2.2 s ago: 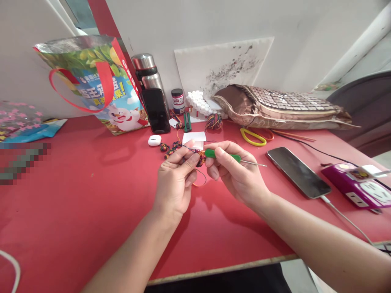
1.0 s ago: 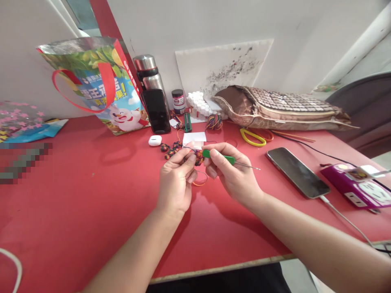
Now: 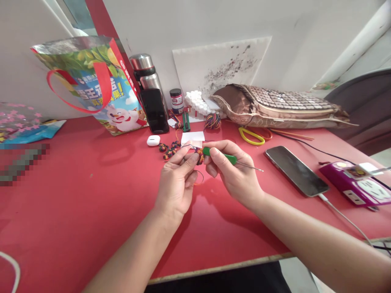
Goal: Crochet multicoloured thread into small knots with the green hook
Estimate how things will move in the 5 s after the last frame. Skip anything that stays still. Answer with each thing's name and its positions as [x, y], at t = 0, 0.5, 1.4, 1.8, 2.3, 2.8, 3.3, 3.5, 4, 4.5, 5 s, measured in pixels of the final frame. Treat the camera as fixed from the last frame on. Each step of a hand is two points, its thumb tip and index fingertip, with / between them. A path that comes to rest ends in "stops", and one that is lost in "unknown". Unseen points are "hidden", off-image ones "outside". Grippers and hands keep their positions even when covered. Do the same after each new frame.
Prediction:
green-handled crochet hook: [220, 155] [219, 157] [226, 154] [231, 152] [235, 151] [234, 151] [222, 152] [221, 153] stops
left hand: [202, 153]/[195, 148] [198, 155]/[192, 145] [197, 154]/[190, 142] [197, 155]/[190, 139] [198, 157]/[192, 139] [201, 162]/[199, 143] [206, 156]/[198, 148] [201, 152]/[195, 142] [202, 152]/[194, 146] [201, 154]/[190, 137] [202, 154]/[187, 131]
right hand: [209, 149]/[204, 150] [211, 153]/[204, 151] [219, 148]/[211, 149] [220, 146]/[215, 148] [221, 144]/[219, 148] [224, 144]/[220, 149] [216, 144]/[209, 147] [215, 145]/[208, 147] [213, 149]/[206, 145] [214, 149]/[203, 145] [217, 148]/[204, 144]

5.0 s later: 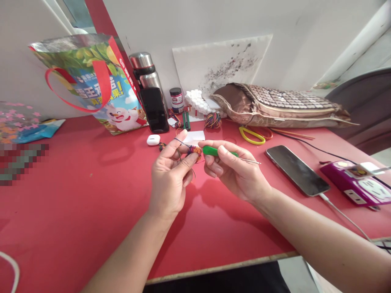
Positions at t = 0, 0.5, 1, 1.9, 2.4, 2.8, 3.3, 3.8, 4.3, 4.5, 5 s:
green-handled crochet hook: [219, 153] [220, 153] [220, 152] [216, 161] [217, 154] [228, 155] [233, 153] [237, 153] [239, 158] [238, 167] [223, 183]
multicoloured crocheted thread piece: [195, 153] [196, 153] [196, 153] [196, 155] [202, 158] [205, 164] [203, 165] [201, 163] [199, 163] [199, 163] [196, 158]
left hand: [202, 153]/[187, 131] [204, 153]/[189, 132] [205, 152]/[190, 133] [206, 154]/[196, 141] [210, 160]/[204, 143] [216, 165]/[210, 144] [212, 166]/[207, 146] [209, 162]/[204, 145] stops
right hand: [218, 148]/[204, 144] [218, 146]/[205, 146] [218, 146]/[205, 145] [208, 158]/[199, 150] [215, 137]/[206, 149] [225, 133]/[214, 158] [225, 131]/[216, 156] [234, 126]/[220, 155] [231, 136]/[218, 161] [225, 148]/[212, 170] [203, 176]/[192, 168]

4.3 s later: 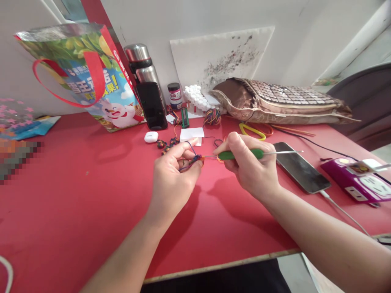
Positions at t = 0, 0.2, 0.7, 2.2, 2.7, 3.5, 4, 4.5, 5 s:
green-handled crochet hook: [240, 155] [238, 164] [223, 181] [251, 156] [249, 148] [241, 154] [231, 147] [218, 144] [217, 142]
multicoloured crocheted thread piece: [198, 160] [198, 160] [195, 155] [202, 159] [201, 163] [208, 162] [204, 151] [201, 145] [199, 145]
left hand: [207, 157]/[203, 143] [208, 160]/[203, 144] [207, 158]/[201, 142] [204, 158]/[214, 150] [204, 160]/[218, 142] [212, 158]/[208, 136] [209, 158]/[201, 126] [200, 151]/[192, 129] [193, 149]/[191, 134]
right hand: [231, 132]/[217, 158] [225, 144]/[212, 167] [202, 174]/[190, 165] [226, 147]/[228, 164] [225, 138]/[227, 153] [228, 143]/[218, 156] [223, 134]/[213, 142] [216, 132]/[212, 139] [215, 134]/[211, 136]

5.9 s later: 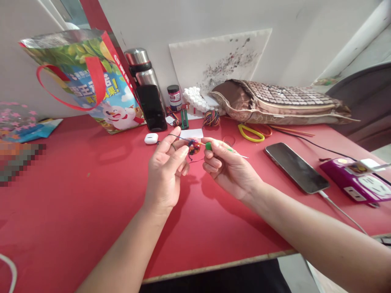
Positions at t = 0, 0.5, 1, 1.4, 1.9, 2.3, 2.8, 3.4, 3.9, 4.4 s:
green-handled crochet hook: [216, 148] [216, 152] [217, 148] [218, 154] [220, 149] [217, 151] [219, 153] [217, 153] [216, 164] [219, 156]
multicoloured crocheted thread piece: [194, 147] [190, 154] [193, 153] [194, 158] [197, 153] [195, 155] [197, 155] [195, 156] stops
left hand: [191, 148]/[183, 130] [197, 150]/[183, 128] [196, 149]/[189, 128] [199, 154]/[189, 127] [201, 151]/[188, 128] [200, 152]/[187, 131] [203, 154]/[191, 131] [203, 151]/[187, 131] [205, 154]/[193, 145] [199, 155]/[188, 133]
right hand: [210, 142]/[205, 141] [211, 144]/[200, 145] [210, 142]/[206, 145] [211, 150]/[213, 157] [213, 141]/[208, 145] [210, 144]/[205, 148] [212, 146]/[205, 147] [208, 147]/[201, 147] [203, 163]/[191, 155] [209, 154]/[199, 148]

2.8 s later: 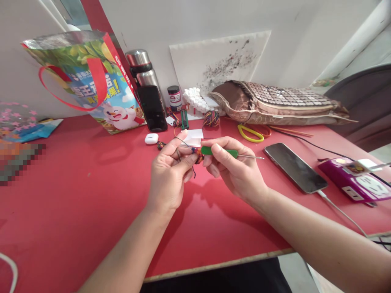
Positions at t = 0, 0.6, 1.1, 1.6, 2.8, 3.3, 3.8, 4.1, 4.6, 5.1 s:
green-handled crochet hook: [219, 152] [217, 153] [216, 163] [220, 156] [230, 149] [234, 148] [236, 149] [225, 148] [214, 149] [216, 146]
multicoloured crocheted thread piece: [197, 155] [195, 155] [195, 158] [194, 157] [192, 157] [193, 160] [194, 164] [199, 156] [193, 154] [196, 150]
left hand: [203, 154]/[191, 131] [204, 151]/[188, 131] [206, 153]/[194, 145] [200, 155]/[188, 133] [197, 156]/[186, 131] [201, 157]/[192, 135] [203, 162]/[199, 139] [206, 153]/[191, 128] [196, 147]/[183, 128] [203, 153]/[187, 129]
right hand: [213, 146]/[205, 146] [209, 147]/[202, 147] [204, 163]/[192, 155] [209, 153]/[199, 148] [218, 148]/[212, 146] [222, 147]/[216, 148] [225, 146]/[219, 151] [220, 140]/[210, 142] [211, 144]/[200, 140] [214, 139]/[202, 135]

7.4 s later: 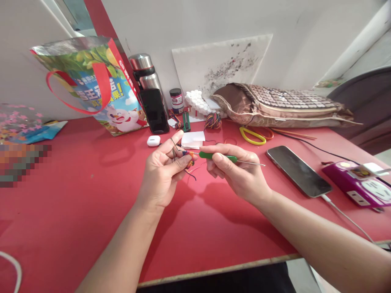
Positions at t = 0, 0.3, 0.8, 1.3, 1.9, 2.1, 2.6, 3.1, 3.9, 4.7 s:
green-handled crochet hook: [218, 157] [219, 155] [220, 155] [221, 155] [221, 156] [222, 157] [222, 161] [223, 149] [222, 150] [228, 149]
multicoloured crocheted thread piece: [189, 159] [187, 158] [186, 156] [183, 156] [178, 156] [175, 159] [171, 165] [194, 157] [187, 158] [184, 163]
left hand: [196, 154]/[184, 131] [195, 154]/[184, 132] [193, 153]/[182, 131] [191, 152]/[181, 129] [184, 155]/[180, 131] [179, 156]/[180, 134] [174, 163]/[192, 144] [197, 153]/[191, 134] [196, 154]/[193, 136] [193, 160]/[198, 137]
right hand: [213, 155]/[203, 151] [214, 154]/[205, 148] [215, 155]/[206, 148] [215, 155]/[207, 147] [215, 155]/[207, 149] [215, 156]/[205, 151] [216, 160]/[205, 157] [221, 142]/[211, 143] [220, 143]/[209, 144] [226, 142]/[212, 144]

